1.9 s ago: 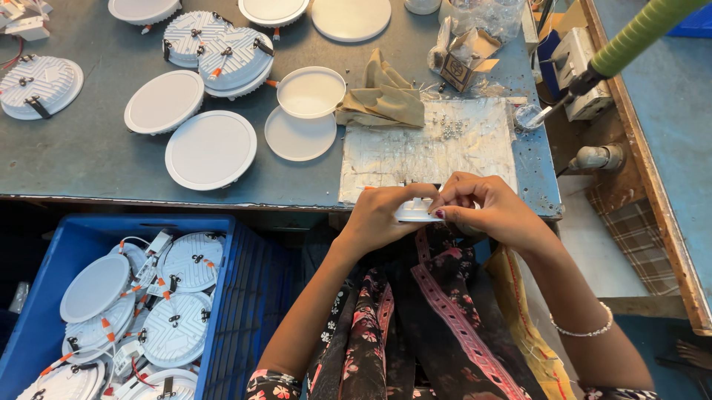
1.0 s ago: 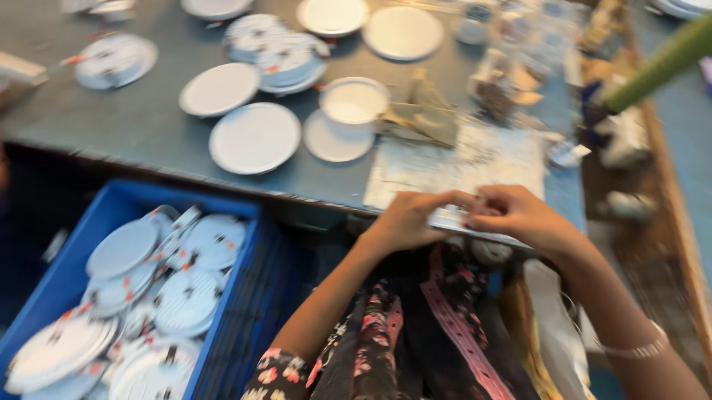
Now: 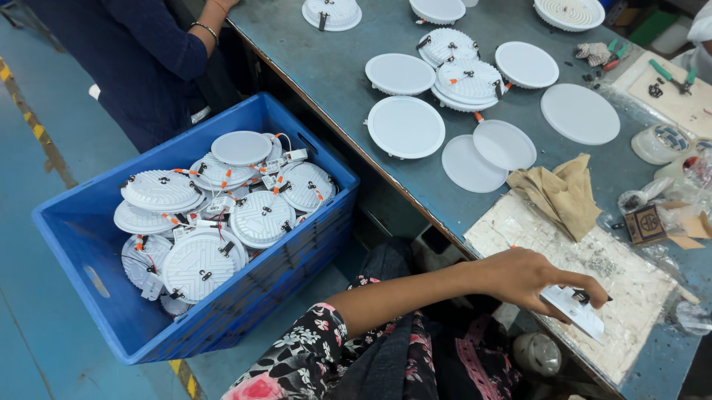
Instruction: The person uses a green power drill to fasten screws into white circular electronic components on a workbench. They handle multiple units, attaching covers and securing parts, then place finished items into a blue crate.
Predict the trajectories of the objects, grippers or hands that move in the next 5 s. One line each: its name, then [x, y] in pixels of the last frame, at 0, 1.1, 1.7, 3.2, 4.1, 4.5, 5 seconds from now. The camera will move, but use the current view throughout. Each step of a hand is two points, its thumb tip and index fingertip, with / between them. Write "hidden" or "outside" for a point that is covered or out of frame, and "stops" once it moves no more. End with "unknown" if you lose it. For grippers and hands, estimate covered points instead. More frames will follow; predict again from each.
white round LED light with black clips: [573, 310] [576, 297] [578, 297] [570, 249] [585, 262] [569, 280] [562, 273]
green electric screwdriver: hidden outside outside [711, 351] stops
left hand: [569, 331]/[602, 302] [569, 313]/[594, 287] [571, 311]/[597, 288] [559, 259]/[575, 232] [544, 247]/[540, 200] [568, 290]/[620, 247] [552, 284]/[587, 249]
right hand: [681, 298]/[671, 304] outside outside [677, 303]/[668, 278] [618, 304]/[635, 290] [571, 286]/[582, 262] [579, 280]/[582, 274]

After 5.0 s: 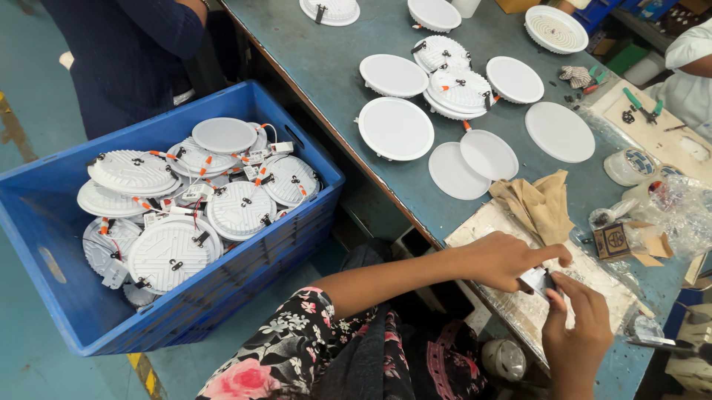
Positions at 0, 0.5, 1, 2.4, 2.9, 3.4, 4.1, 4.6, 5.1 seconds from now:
left hand: [527, 293]/[563, 261] [513, 291]/[563, 274] [525, 290]/[557, 272] [524, 291]/[557, 275] [526, 294]/[556, 277] [527, 294]/[555, 278] [522, 294]/[554, 284] stops
right hand: [554, 289]/[557, 284] [578, 269]/[555, 282] [559, 305]/[566, 303] [560, 286]/[565, 288] [565, 287]/[570, 287] [589, 288]/[591, 285] [567, 301]/[566, 293] [563, 295]/[563, 287] [564, 295]/[562, 287]

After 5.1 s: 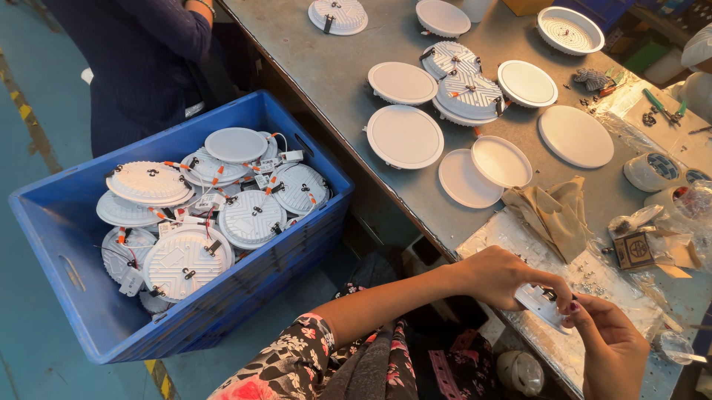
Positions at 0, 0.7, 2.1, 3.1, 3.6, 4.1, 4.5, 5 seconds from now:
white round LED light with black clips: [543, 306] [542, 307] [542, 297] [546, 289] [557, 291] [565, 280] [561, 281] [571, 286]
left hand: [526, 309]/[563, 298] [521, 306]/[560, 296] [530, 305]/[567, 292] [538, 296]/[571, 286] [544, 292]/[583, 288] [560, 289]/[589, 275] [563, 296]/[586, 275] [555, 289]/[585, 276]
right hand: [575, 309]/[574, 301] [575, 309]/[572, 302] [576, 306]/[574, 298] [558, 307]/[559, 305] [568, 307]/[568, 305] [578, 296]/[576, 293] [576, 296]/[578, 298] outside

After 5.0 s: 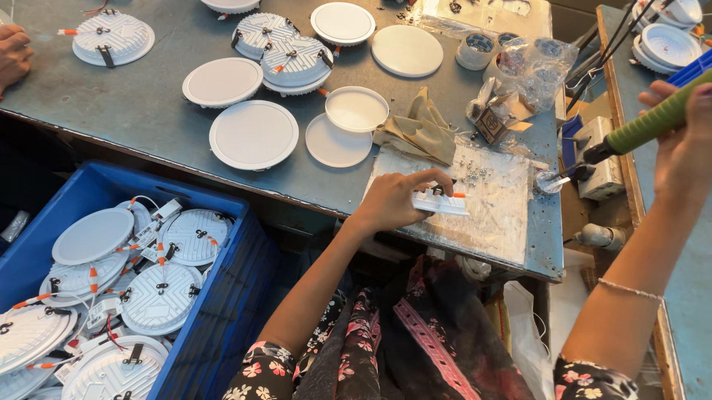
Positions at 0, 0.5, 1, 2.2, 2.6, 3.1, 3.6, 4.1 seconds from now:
white round LED light with black clips: [439, 202] [441, 206] [447, 211] [447, 206] [442, 202] [409, 242] [393, 239] [301, 177]
green electric screwdriver: [651, 124] [628, 201] [617, 200] [618, 205] [596, 188] [560, 218] stops
left hand: [431, 211]/[444, 189] [435, 212]/[448, 195] [435, 217]/[460, 200] [439, 211]/[458, 193] [443, 208]/[444, 186] [403, 264]/[427, 247] [378, 264]/[399, 258] [290, 200]/[293, 180]
right hand: [701, 102]/[685, 91] outside/[680, 164] outside/[643, 176] outside/[620, 183] [688, 246]/[592, 177] unknown

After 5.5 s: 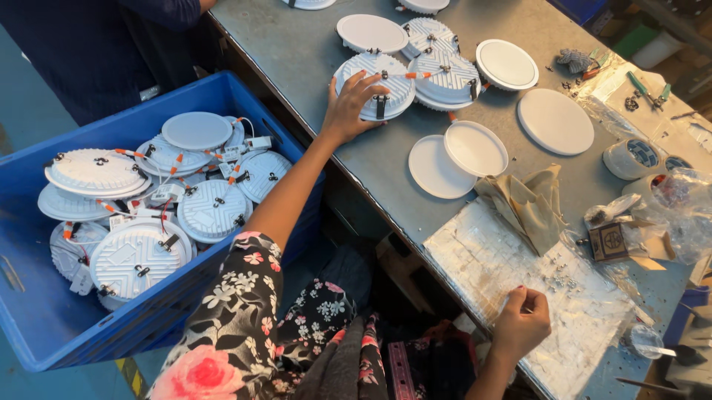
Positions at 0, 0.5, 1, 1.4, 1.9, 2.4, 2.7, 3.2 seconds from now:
white round LED light with black clips: [375, 86] [368, 72] [371, 76] [373, 74] [373, 71] [380, 67] [380, 67] [368, 69]
white round LED light with smooth face: [377, 102] [372, 86] hidden hidden hidden [374, 80] [375, 80] [364, 81]
left hand: [385, 126]/[386, 91] [377, 107]/[350, 54] [350, 101]/[340, 54] [348, 96]/[335, 56] [344, 89]/[337, 56] [346, 86]/[343, 52] [343, 81]/[342, 56] [333, 69]/[331, 62]
right hand: [523, 286]/[519, 292] [525, 290]/[520, 296] [526, 297]/[519, 305] [530, 301]/[525, 306] [534, 292]/[529, 299] [539, 290]/[533, 298] stops

